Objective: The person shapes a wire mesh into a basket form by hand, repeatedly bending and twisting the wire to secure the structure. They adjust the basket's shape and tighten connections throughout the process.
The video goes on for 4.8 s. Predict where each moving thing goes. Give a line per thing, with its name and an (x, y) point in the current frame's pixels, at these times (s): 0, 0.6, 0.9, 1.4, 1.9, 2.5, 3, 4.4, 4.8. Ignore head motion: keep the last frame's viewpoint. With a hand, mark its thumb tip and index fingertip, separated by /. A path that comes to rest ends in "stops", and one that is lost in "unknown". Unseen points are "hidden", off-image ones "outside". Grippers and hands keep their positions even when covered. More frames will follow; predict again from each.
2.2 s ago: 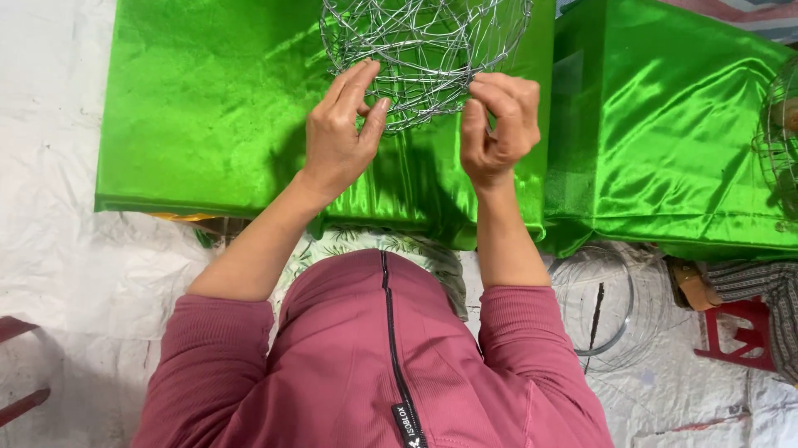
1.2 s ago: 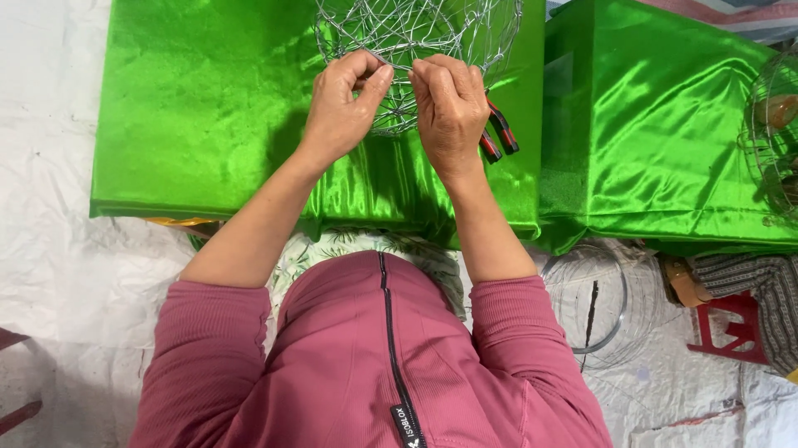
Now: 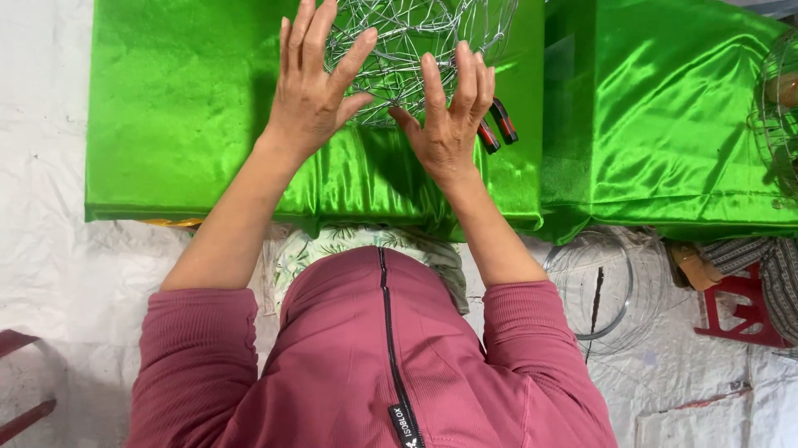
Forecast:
silver wire mesh basket: (409, 47) (406, 46) (409, 43) (410, 48) (405, 43) outside stops
left hand: (378, 102)/(372, 37) (393, 101)/(378, 53) (421, 26)/outside (417, 20)/(402, 4) (419, 42)/(390, 29) (289, 46)/outside (316, 75)/(295, 30) (337, 176)/(336, 153) (336, 163)/(332, 142)
right hand: (385, 102)/(428, 61) (389, 108)/(422, 72) (392, 100)/(422, 60) (420, 83)/(421, 66) (418, 104)/(417, 80) (472, 114)/(498, 84) (463, 117)/(488, 90) (458, 130)/(486, 94) (460, 130)/(486, 96)

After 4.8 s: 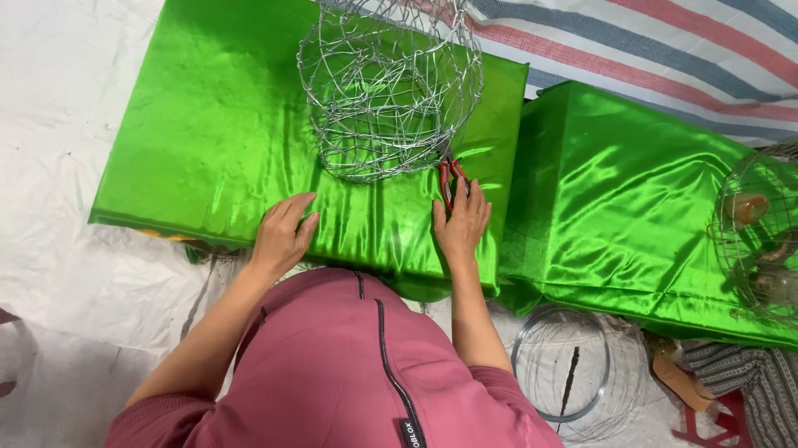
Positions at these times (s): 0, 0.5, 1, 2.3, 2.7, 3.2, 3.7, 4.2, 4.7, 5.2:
silver wire mesh basket: (389, 87) (389, 87) (389, 87) (398, 93) (395, 101) (406, 106) (406, 103) (404, 104) (399, 109) (400, 111)
left hand: (317, 215)/(317, 197) (328, 212)/(329, 191) (316, 128)/(303, 102) (356, 132)/(351, 115) (363, 150)/(364, 135) (365, 154)/(369, 144) (363, 159)/(367, 156) (364, 162)/(372, 154) (367, 164)/(368, 150) (386, 180)/(385, 161)
right hand: (435, 203)/(461, 179) (438, 198)/(461, 176) (441, 180)/(458, 162) (461, 118)/(480, 102) (416, 146)/(425, 130) (378, 149)/(395, 129) (373, 143)/(383, 137) (372, 144)/(381, 135) (398, 157)/(400, 145) (411, 163)/(418, 146)

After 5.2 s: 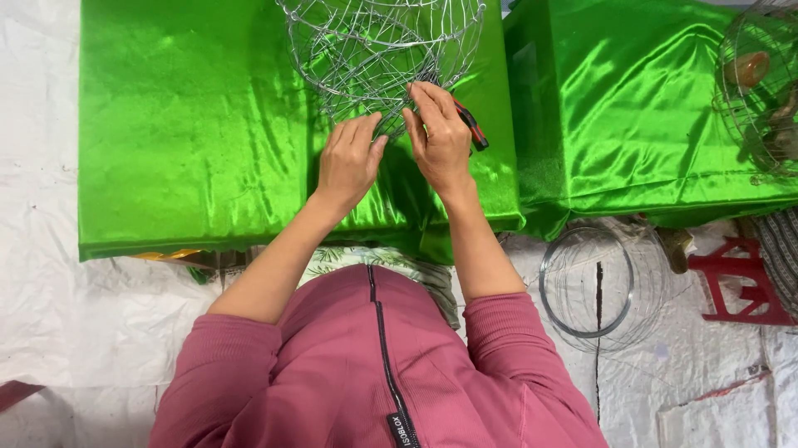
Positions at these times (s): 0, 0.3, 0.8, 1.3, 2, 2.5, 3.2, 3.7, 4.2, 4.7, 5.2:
silver wire mesh basket: (380, 52) (380, 49) (378, 58) (379, 54) (393, 42) (362, 55) (327, 60) (342, 75) (314, 91) (316, 94) (321, 87)
left hand: (384, 136)/(377, 115) (382, 121)/(376, 122) (377, 121)/(369, 123) (375, 129)/(375, 122) (302, 51)/(301, 28) (315, 103)/(314, 73) (319, 118)/(328, 116) (330, 147)/(329, 130) (311, 170)/(303, 153) (335, 175)/(330, 162) (322, 171)/(328, 167)
right hand: (408, 107)/(411, 86) (401, 104)/(428, 62) (396, 102)/(399, 94) (398, 99)/(399, 93) (444, 70)/(437, 79) (457, 53)/(454, 54) (439, 40)/(449, 19) (359, 154)/(349, 132) (331, 170)/(320, 146) (331, 158)/(322, 140) (324, 150)/(328, 163)

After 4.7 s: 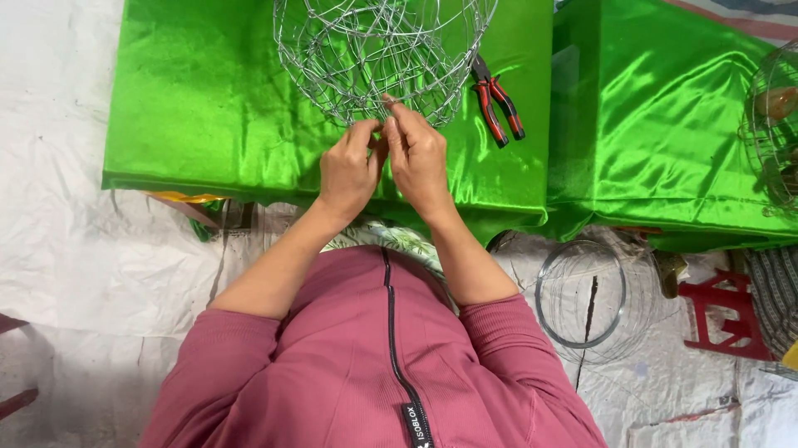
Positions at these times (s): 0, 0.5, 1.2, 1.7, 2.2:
silver wire mesh basket: (380, 52) (383, 48) (380, 47) (373, 29) (380, 13)
red and black pliers: (493, 96) (493, 96) (493, 96) (488, 90) (518, 84)
left hand: (379, 140)/(378, 126) (365, 136)/(371, 133) (377, 129)/(377, 129) (375, 81)/(363, 83) (366, 54)/(363, 61)
right hand: (387, 118)/(380, 99) (378, 111)/(378, 126) (392, 122)/(387, 118) (480, 106)/(500, 99) (517, 94)/(516, 95)

